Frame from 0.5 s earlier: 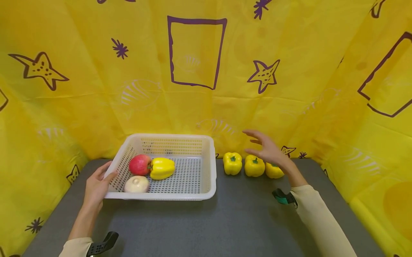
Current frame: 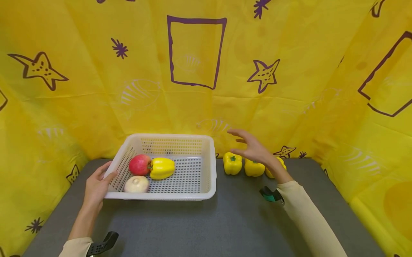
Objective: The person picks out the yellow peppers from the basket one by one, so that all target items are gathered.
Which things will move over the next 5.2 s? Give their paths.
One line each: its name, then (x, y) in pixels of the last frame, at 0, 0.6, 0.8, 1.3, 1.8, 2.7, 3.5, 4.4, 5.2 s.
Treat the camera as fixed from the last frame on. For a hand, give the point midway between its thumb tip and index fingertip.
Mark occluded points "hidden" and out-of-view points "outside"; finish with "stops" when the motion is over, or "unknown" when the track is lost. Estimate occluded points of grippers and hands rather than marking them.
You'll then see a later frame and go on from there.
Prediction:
yellow bell pepper: (162, 168) (162, 168) (162, 168) (162, 168) (162, 168) (162, 168) (161, 169) (164, 167) (173, 156)
right hand: (226, 141) (211, 144) (206, 146) (193, 151) (177, 154) (158, 150) (151, 168) (156, 166) (168, 154)

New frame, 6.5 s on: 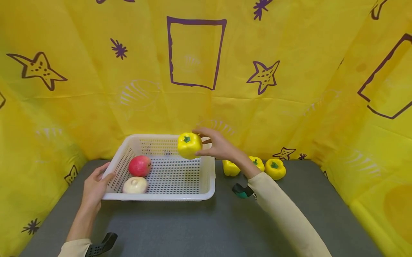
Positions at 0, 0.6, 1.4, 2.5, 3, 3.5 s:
yellow bell pepper: (189, 146) (212, 142) (251, 148) (291, 154) (300, 165) (296, 169)
right hand: (191, 143) (215, 141) (256, 147) (297, 154) (304, 162) (299, 166)

